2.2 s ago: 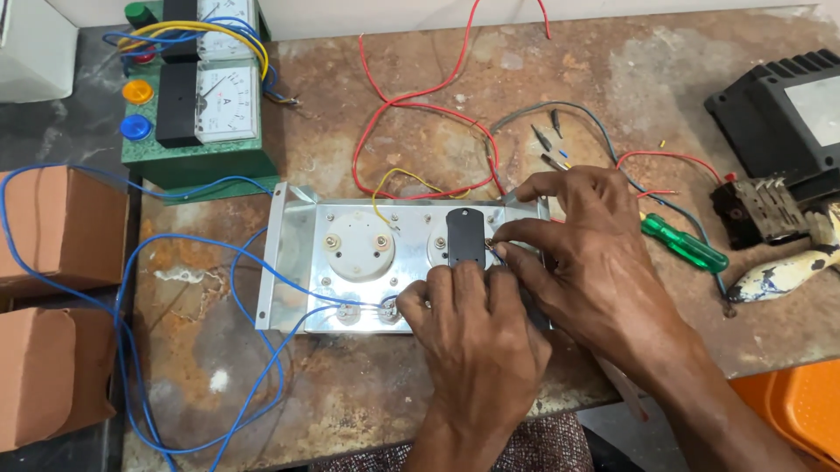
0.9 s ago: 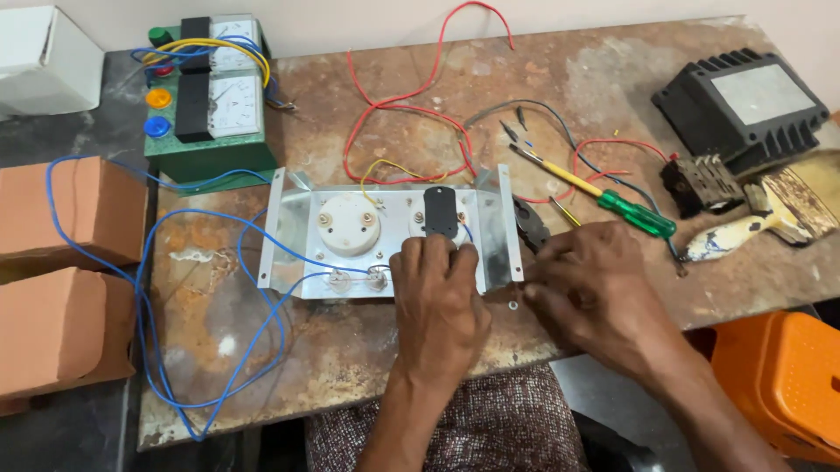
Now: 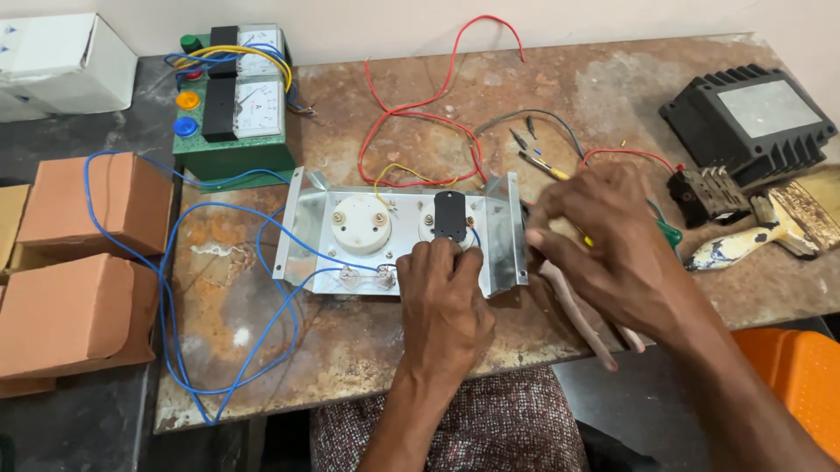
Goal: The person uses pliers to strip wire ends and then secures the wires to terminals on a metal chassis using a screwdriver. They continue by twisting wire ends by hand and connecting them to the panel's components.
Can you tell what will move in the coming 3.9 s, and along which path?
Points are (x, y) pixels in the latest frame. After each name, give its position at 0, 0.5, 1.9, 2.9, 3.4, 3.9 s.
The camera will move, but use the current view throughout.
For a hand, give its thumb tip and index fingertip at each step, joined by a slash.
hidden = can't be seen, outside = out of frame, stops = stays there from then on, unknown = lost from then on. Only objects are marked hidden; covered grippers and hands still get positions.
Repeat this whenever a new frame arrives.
small metal washer: (528, 229) (472, 214) (469, 222) hidden hidden hidden
right hand: (535, 242)/(539, 226) (471, 219)/(478, 203) (473, 235)/(475, 208) (521, 249)/(518, 230) (490, 227)/(489, 209) (475, 230)/(473, 209)

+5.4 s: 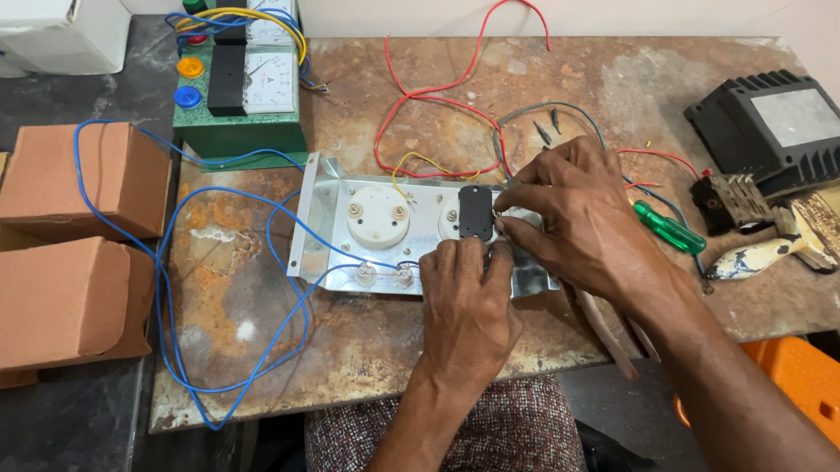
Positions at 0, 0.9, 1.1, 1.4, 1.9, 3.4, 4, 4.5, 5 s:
right hand: (503, 230)/(503, 206) (507, 227)/(506, 207) (505, 232)/(517, 219) (510, 229)/(513, 218) (515, 227)/(505, 210) (503, 223)/(501, 209) (501, 223)/(512, 211) (505, 221)/(502, 208) (504, 225)/(501, 205)

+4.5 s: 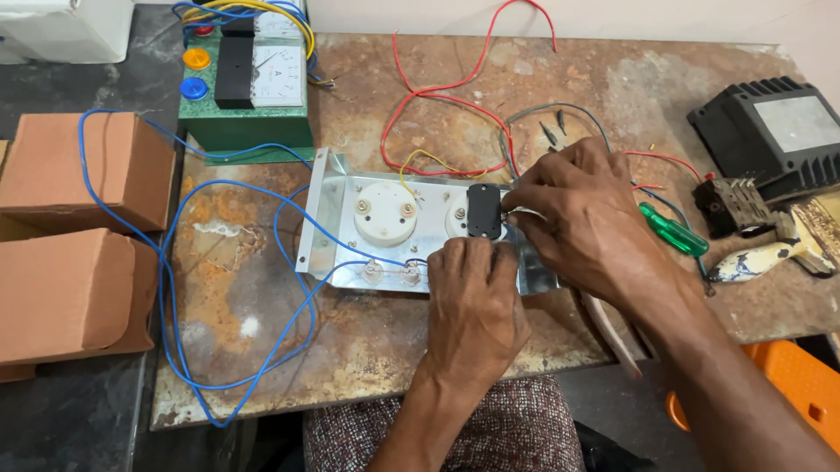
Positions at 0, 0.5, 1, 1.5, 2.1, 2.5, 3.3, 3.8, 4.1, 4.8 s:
pliers with pale pink handles: (608, 315) (608, 315) (608, 315) (608, 315) (608, 315) (652, 290) hidden (804, 147) (772, 137) (754, 140)
left hand: (510, 280)/(507, 253) (510, 280)/(506, 256) (511, 283)/(506, 256) (511, 283)/(509, 256) (506, 281)/(507, 242) (569, 291)/(592, 239) (669, 253)/(650, 173) (522, 262)/(493, 191) (525, 266)/(504, 190) (521, 270)/(494, 189)
right hand: (514, 220)/(511, 207) (513, 224)/(510, 204) (509, 222)/(510, 203) (509, 223)/(510, 208) (590, 266)/(619, 257) (585, 291)/(599, 255) (816, 146)/(722, 58) (671, 102)/outside (671, 103)/outside (645, 109)/outside

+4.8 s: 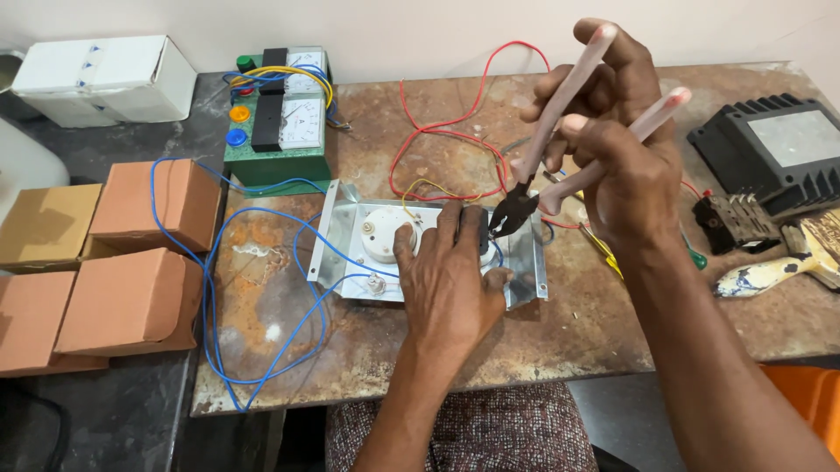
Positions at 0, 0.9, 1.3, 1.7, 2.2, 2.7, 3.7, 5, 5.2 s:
pliers with pale pink handles: (562, 160) (542, 162) (534, 161) (528, 164) (523, 163) (520, 157) (513, 151) (508, 154) (497, 156)
right hand: (576, 134)/(586, 29) (576, 114)/(618, 24) (564, 122)/(589, 42) (567, 123)/(592, 32) (540, 115)/(596, 49) (571, 117)/(562, 45) (578, 115)/(562, 51) (568, 112)/(579, 66) (557, 131)/(605, 63)

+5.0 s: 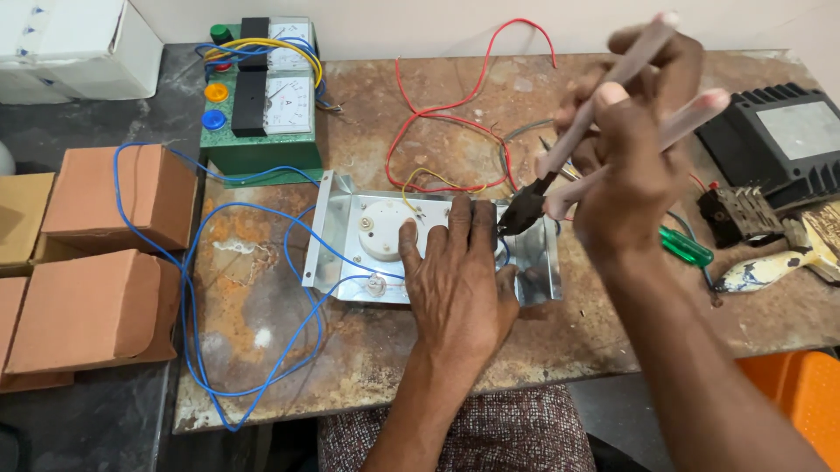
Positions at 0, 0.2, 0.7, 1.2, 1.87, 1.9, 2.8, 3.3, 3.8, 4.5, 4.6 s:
right hand: (608, 104)/(619, 51) (598, 126)/(652, 48) (625, 95)/(602, 26) (600, 98)/(615, 56) (632, 80)/(604, 30) (632, 79)/(601, 31) (646, 92)/(637, 58) (645, 96)/(605, 47) (618, 78)/(615, 50) (628, 81)/(577, 50) (632, 82)/(574, 64)

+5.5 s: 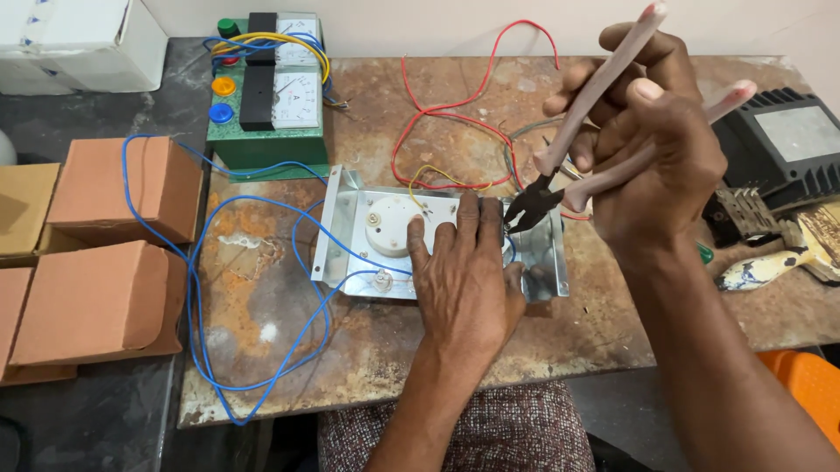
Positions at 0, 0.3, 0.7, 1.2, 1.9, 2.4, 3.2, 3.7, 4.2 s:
pliers with pale pink handles: (593, 152) (592, 153) (584, 156) (590, 162) (618, 266) (606, 272) (586, 215) stops
left hand: (516, 273)/(486, 199) (517, 274)/(486, 199) (515, 272)/(486, 198) (518, 275)/(486, 196) (517, 284)/(485, 228) (528, 268)/(468, 213) (503, 294)/(469, 237) (501, 306)/(488, 280) (487, 305)/(486, 280)
right hand: (649, 98)/(615, 43) (640, 101)/(609, 58) (627, 106)/(601, 73) (645, 82)/(675, 55) (577, 190)/(591, 195) (542, 207)/(589, 185) (612, 210)/(605, 182) (528, 305)/(531, 256) (523, 307)/(516, 266)

